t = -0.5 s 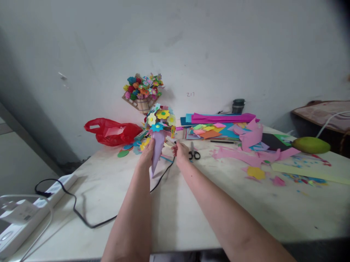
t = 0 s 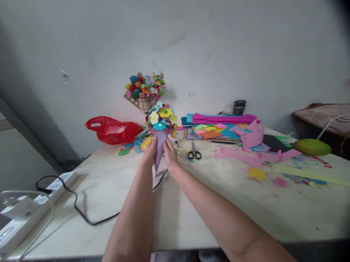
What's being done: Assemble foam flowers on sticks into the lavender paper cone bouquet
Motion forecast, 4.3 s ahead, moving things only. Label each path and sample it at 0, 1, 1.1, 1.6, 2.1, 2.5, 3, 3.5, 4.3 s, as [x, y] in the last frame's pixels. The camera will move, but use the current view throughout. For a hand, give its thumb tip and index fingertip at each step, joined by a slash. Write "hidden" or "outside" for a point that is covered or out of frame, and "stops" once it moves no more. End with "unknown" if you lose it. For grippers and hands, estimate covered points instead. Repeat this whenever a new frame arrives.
lavender paper cone bouquet of foam flowers: [160, 135] [155, 136] [154, 136] [151, 134] [153, 137] [156, 139] [152, 138] [150, 139] [153, 141]
bunch of thin sticks with yellow foam flower: [176, 148] [167, 143] [170, 144] [171, 145] [172, 146] [174, 146] [173, 145] [172, 146] [175, 148]
left hand: [157, 134]/[161, 138] [159, 140]/[156, 141] [159, 141]/[155, 141] [157, 143]/[148, 134] [156, 147]/[149, 138] [160, 151]/[152, 139] [153, 149]/[146, 140] [151, 150]/[142, 141] [153, 151]/[145, 143]
right hand: [164, 142]/[163, 137] [172, 143]/[169, 145] [177, 142]/[174, 148] [180, 144]/[178, 151] [179, 146]/[177, 152] [175, 148]/[174, 154] [175, 150]/[172, 154] stops

